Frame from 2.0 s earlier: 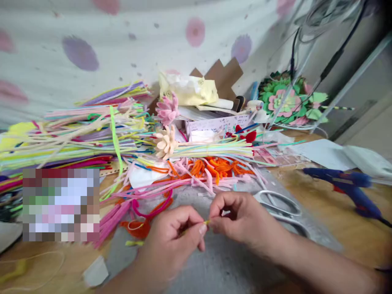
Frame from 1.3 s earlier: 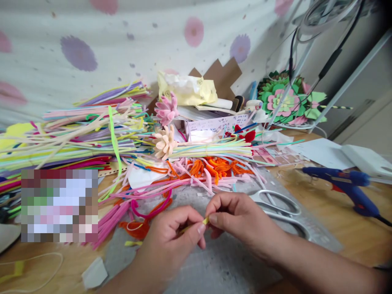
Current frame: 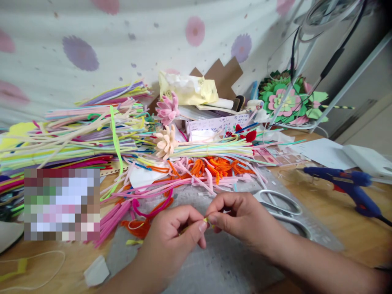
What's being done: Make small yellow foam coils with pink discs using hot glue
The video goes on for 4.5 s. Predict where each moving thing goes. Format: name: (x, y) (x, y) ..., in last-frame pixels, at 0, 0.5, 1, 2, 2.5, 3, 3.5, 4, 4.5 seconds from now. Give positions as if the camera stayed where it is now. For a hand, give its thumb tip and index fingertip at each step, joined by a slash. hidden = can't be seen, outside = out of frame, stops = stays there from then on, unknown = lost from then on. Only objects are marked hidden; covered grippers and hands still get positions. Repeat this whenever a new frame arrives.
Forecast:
yellow foam strip with coiled end: (205, 220) (205, 222) (206, 223) (207, 220) (200, 209) (197, 203) (195, 201) (193, 203) (194, 204)
blue hot glue gun: (348, 183) (348, 183) (348, 183) (348, 183) (348, 183) (352, 179) (284, 200) (258, 212) (263, 213)
left hand: (204, 222)/(205, 240) (206, 226)/(208, 245) (207, 225)/(208, 243) (205, 222)/(207, 238) (198, 210)/(200, 223) (197, 204)/(192, 222) (191, 201)/(189, 220) (191, 202)/(193, 212) (191, 204)/(195, 205)
right hand: (207, 219)/(209, 225) (202, 230)/(211, 226) (205, 220)/(211, 226) (207, 214)/(210, 225) (306, 200)/(300, 202) (341, 188)/(351, 194) (252, 217)/(246, 211) (240, 229)/(238, 222) (244, 229)/(241, 225)

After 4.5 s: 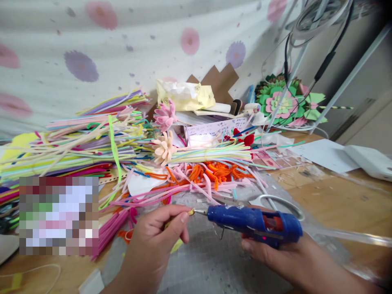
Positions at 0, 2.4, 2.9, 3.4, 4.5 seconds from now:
yellow foam strip with coiled end: (190, 213) (194, 216) (199, 221) stops
blue hot glue gun: (257, 224) (328, 192) (335, 199) stops
left hand: (188, 213)/(192, 214) (188, 215)/(190, 226) (195, 219)/(197, 227) (195, 219)/(197, 232) (195, 222)/(199, 236)
right hand: (243, 239)/(240, 234) (313, 187)/(314, 188) (207, 218)/(192, 212) (199, 222)/(194, 221) (202, 217)/(199, 225)

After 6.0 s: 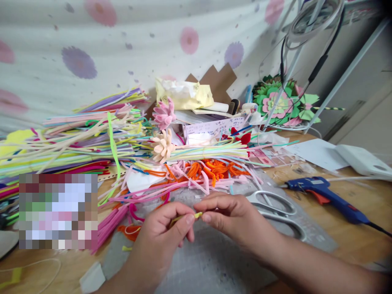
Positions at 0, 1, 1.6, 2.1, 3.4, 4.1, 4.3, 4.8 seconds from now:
right hand: (200, 219)/(193, 212) (198, 218)/(207, 218) (210, 205)/(202, 211) (199, 217)/(197, 216) (214, 196)/(221, 207) (209, 210)/(216, 211) (207, 211)/(204, 209) (195, 221)/(203, 222)

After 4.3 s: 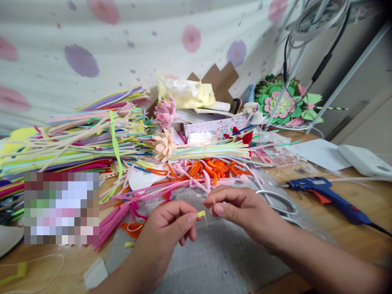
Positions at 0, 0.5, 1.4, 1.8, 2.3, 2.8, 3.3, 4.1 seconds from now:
right hand: (209, 209)/(205, 207) (197, 220)/(205, 221) (207, 198)/(206, 217) (201, 216)/(199, 214) (197, 219)/(206, 217) (199, 218)/(203, 221) (199, 214)/(201, 218) (204, 210)/(199, 215)

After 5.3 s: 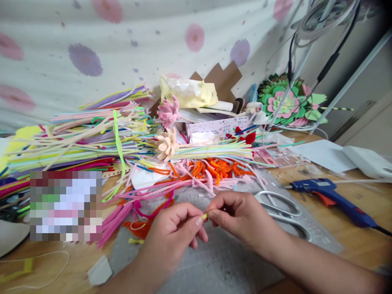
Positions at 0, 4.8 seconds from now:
right hand: (208, 213)/(209, 220) (314, 189)/(316, 191)

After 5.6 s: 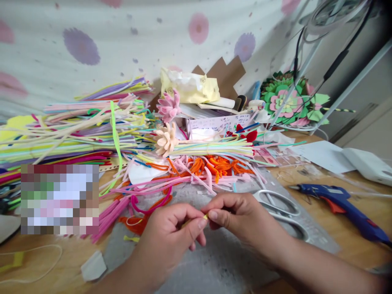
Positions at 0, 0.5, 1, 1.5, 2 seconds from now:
left hand: (206, 220)/(205, 237) (206, 222)/(205, 234) (204, 222)/(205, 235) (205, 220)/(205, 234) (203, 217)/(204, 228)
right hand: (203, 215)/(203, 220) (206, 216)/(208, 222) (206, 219)/(209, 224) (205, 218)/(207, 221) (209, 212)/(212, 216)

